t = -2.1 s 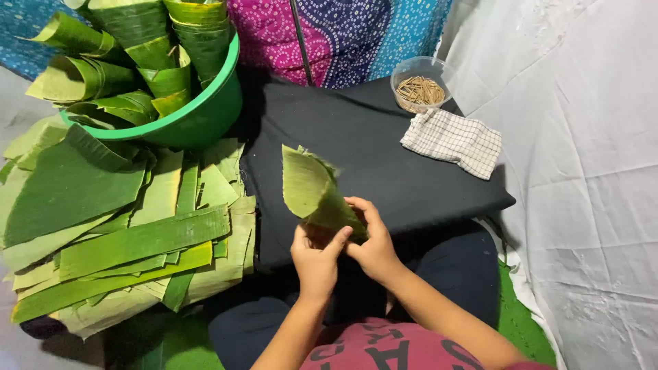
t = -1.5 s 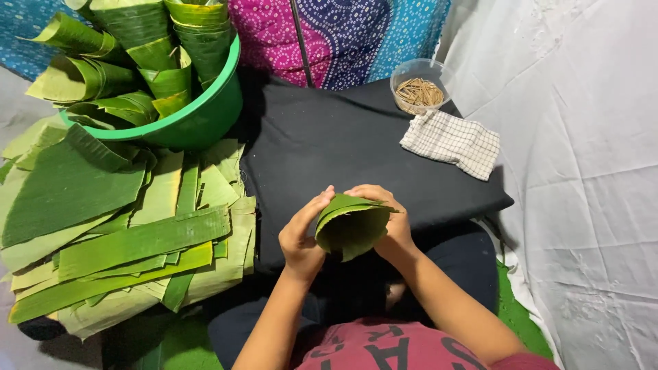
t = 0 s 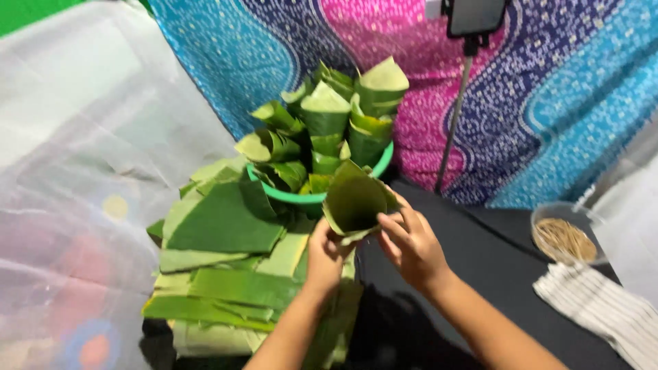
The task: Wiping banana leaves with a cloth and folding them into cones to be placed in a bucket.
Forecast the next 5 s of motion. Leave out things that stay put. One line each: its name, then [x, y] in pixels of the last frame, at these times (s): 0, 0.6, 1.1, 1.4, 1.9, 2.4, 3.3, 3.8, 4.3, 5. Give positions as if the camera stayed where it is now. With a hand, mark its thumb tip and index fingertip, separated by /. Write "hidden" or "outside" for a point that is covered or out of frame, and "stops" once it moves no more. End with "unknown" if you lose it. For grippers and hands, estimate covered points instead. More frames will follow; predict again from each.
rolled banana leaf cone: [357, 202] [326, 96] [318, 119] [319, 115] [330, 108] [323, 103] stops
broad five-sided banana leaf piece: [226, 219] [226, 219] [226, 219] [226, 219] [226, 219] [226, 219] [226, 219] [226, 219] [209, 209] [211, 215]
long banana leaf strip: [245, 288] [245, 288] [245, 288] [245, 288] [245, 288] [245, 288] [229, 289] [256, 288] stops
left hand: [361, 243]/[348, 217] [319, 119]/[310, 116] [323, 174]/[291, 117] [325, 199]/[308, 159] [333, 190]/[314, 157] [313, 200]/[316, 177] [196, 284]/[188, 273] [207, 280]/[220, 268] [213, 265]/[196, 244] [162, 203]/[159, 202]
right hand: [378, 229]/[374, 215] [337, 106]/[338, 95] [322, 129]/[322, 129] [325, 134]/[321, 123] [344, 133]/[341, 117] [331, 178]/[320, 143] [279, 278]/[269, 275] [269, 246]/[240, 230] [266, 228]/[260, 226] [259, 220]/[249, 194]

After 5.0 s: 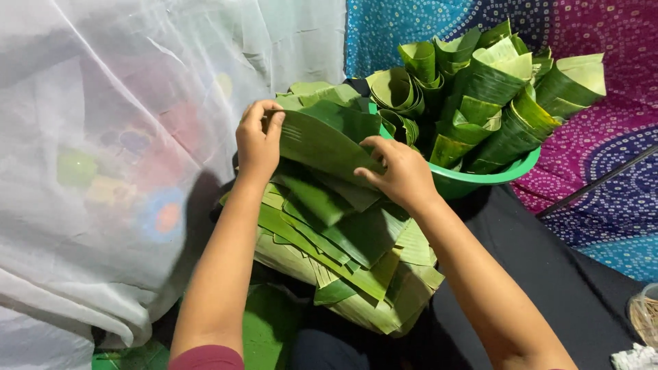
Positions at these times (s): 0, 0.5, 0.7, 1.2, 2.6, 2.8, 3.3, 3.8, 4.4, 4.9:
squarish banana leaf sheet: hidden hidden hidden hidden [363, 243] [441, 300] [502, 350] [498, 363] [502, 358] [508, 359]
white checkered cloth: [640, 360] [640, 360] [640, 360] [640, 360] [640, 360] [640, 360] outside [583, 352] outside [499, 349]
broad five-sided banana leaf piece: [324, 147] [337, 168] [338, 165] [314, 159] [314, 168] stops
left hand: [283, 114]/[281, 112] [293, 120]/[249, 71] [283, 132]/[251, 97] [294, 217]/[323, 181] [311, 221]/[297, 187] [387, 273]/[398, 253] [448, 335]/[455, 305] [460, 346]/[463, 322] [465, 347]/[467, 313] [445, 329]/[446, 305]
right hand: [362, 173]/[365, 142] [399, 138]/[399, 128] [399, 139]/[402, 130] [336, 223]/[334, 215] [421, 251]/[442, 221] [500, 305]/[535, 282] outside outside [567, 364]/[577, 343] [456, 332]/[479, 302]

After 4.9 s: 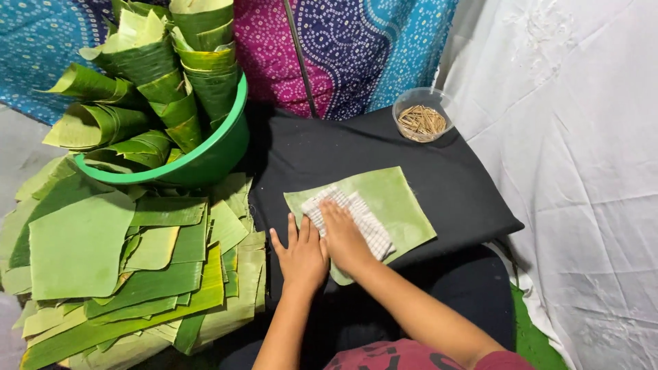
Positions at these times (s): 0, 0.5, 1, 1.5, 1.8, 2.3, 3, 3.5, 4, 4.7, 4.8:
squarish banana leaf sheet: [370, 216] [349, 222] [350, 227] [376, 217] [352, 227] [354, 225] [356, 261] [352, 204] [363, 220] [369, 215] [367, 216]
white checkered cloth: [350, 221] [384, 209] [389, 192] [340, 223] [405, 207] [386, 223] [459, 192] [459, 192] [439, 191] [348, 220] [340, 233]
left hand: [322, 240]/[313, 223] [328, 242]/[312, 217] [328, 242]/[307, 218] [327, 247]/[306, 224] [328, 243]/[304, 219] [329, 242]/[309, 220] [319, 311]/[338, 286] [298, 184]/[295, 182] [316, 210]/[312, 197] [318, 245]/[314, 221] [318, 244]/[315, 224]
right hand: [327, 235]/[321, 203] [361, 209]/[360, 187] [373, 194]/[375, 166] [326, 227]/[322, 195] [386, 203]/[396, 174] [363, 225]/[357, 200] [454, 263]/[406, 245] [407, 164]/[405, 163] [451, 177]/[458, 172] [361, 207]/[367, 190] [357, 228]/[358, 196]

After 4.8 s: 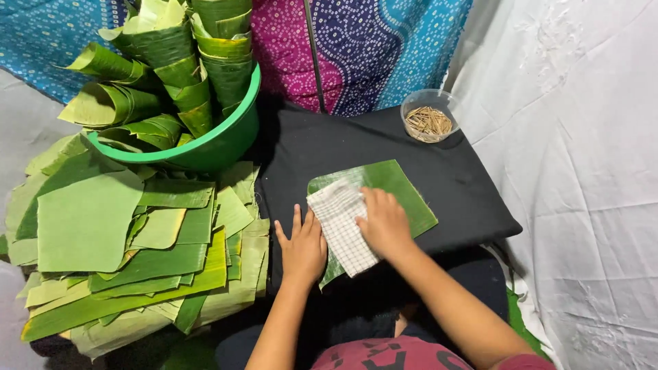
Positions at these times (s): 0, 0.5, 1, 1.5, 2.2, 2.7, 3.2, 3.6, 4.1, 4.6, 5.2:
squarish banana leaf sheet: [370, 211] [378, 210] [360, 218] [354, 216] [354, 201] [353, 217] [356, 205] [353, 221] [356, 218] [354, 203] [351, 216]
white checkered cloth: [344, 225] [346, 230] [407, 207] [386, 211] [367, 230] [363, 166] [345, 222] [335, 175] [337, 201] [347, 222] [362, 187]
left hand: [320, 236]/[318, 215] [315, 238]/[308, 203] [319, 239]/[319, 212] [328, 239]/[316, 219] [368, 288]/[359, 263] [363, 288]/[369, 247] [365, 293]/[362, 257] [362, 289]/[367, 256] [361, 288]/[366, 258] [360, 287]/[365, 264] [359, 280]/[362, 253]
right hand: [360, 222]/[363, 190] [327, 242]/[321, 218] [388, 212]/[394, 188] [382, 217]/[368, 202] [363, 252]/[343, 236] [351, 184]/[339, 163] [350, 245]/[323, 230] [328, 194]/[311, 175] [339, 217]/[312, 206] [348, 249]/[323, 228] [352, 208]/[341, 184]

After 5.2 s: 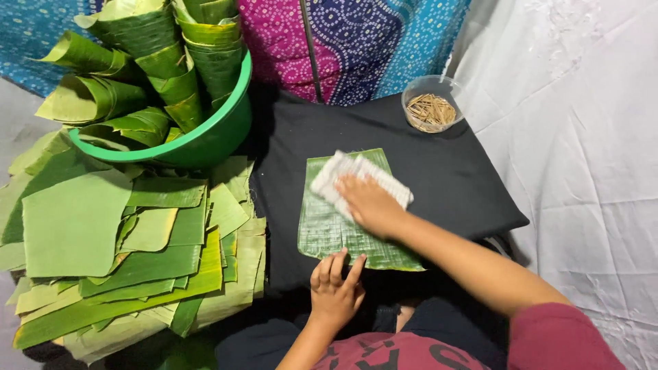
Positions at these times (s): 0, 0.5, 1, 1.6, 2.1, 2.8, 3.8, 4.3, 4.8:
squarish banana leaf sheet: [350, 216] [353, 220] [356, 211] [338, 194] [357, 200] [346, 194] [368, 231] [373, 283] [348, 255]
white checkered cloth: [360, 185] [377, 198] [448, 166] [460, 177] stops
left hand: [358, 281]/[361, 254] [358, 286]/[364, 262] [360, 267]/[366, 245] [308, 212]/[293, 194] [312, 227]/[287, 222] [337, 266]/[321, 229] [313, 275]/[320, 254] [325, 285]/[337, 252] [293, 242]/[298, 226]
right hand: [350, 206]/[338, 182] [363, 219]/[354, 190] [436, 181]/[429, 165] [406, 201]/[396, 190] [382, 229]/[380, 226] [357, 265]/[340, 238] [366, 255]/[346, 246] [369, 267]/[348, 255] [414, 216]/[381, 207]

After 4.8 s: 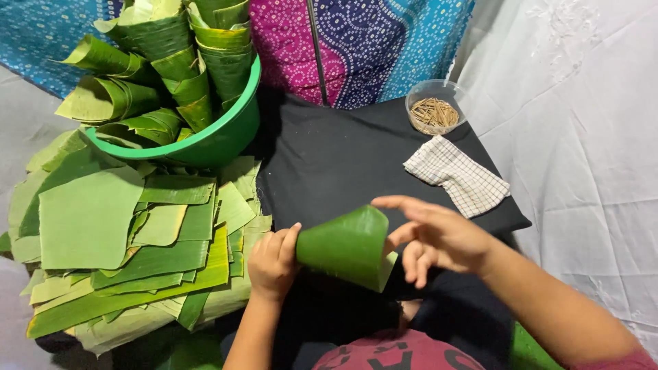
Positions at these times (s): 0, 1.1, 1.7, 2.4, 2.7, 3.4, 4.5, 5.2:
squarish banana leaf sheet: [347, 248] [365, 250] [358, 239] [350, 206] [349, 209] [366, 239] [329, 196] [359, 213]
left hand: [295, 235]/[300, 220] [333, 269]/[323, 244] [349, 273]/[330, 239] [354, 251]/[338, 232] [347, 251]/[335, 230] [354, 271]/[331, 237] [343, 252]/[330, 225] [358, 256]/[340, 229]
right hand: [411, 209]/[380, 202] [395, 213]/[384, 200] [369, 218]/[361, 213] [359, 238]/[356, 220] [361, 246]/[359, 226] [394, 224]/[376, 189] [341, 242]/[345, 216] [349, 236]/[350, 223]

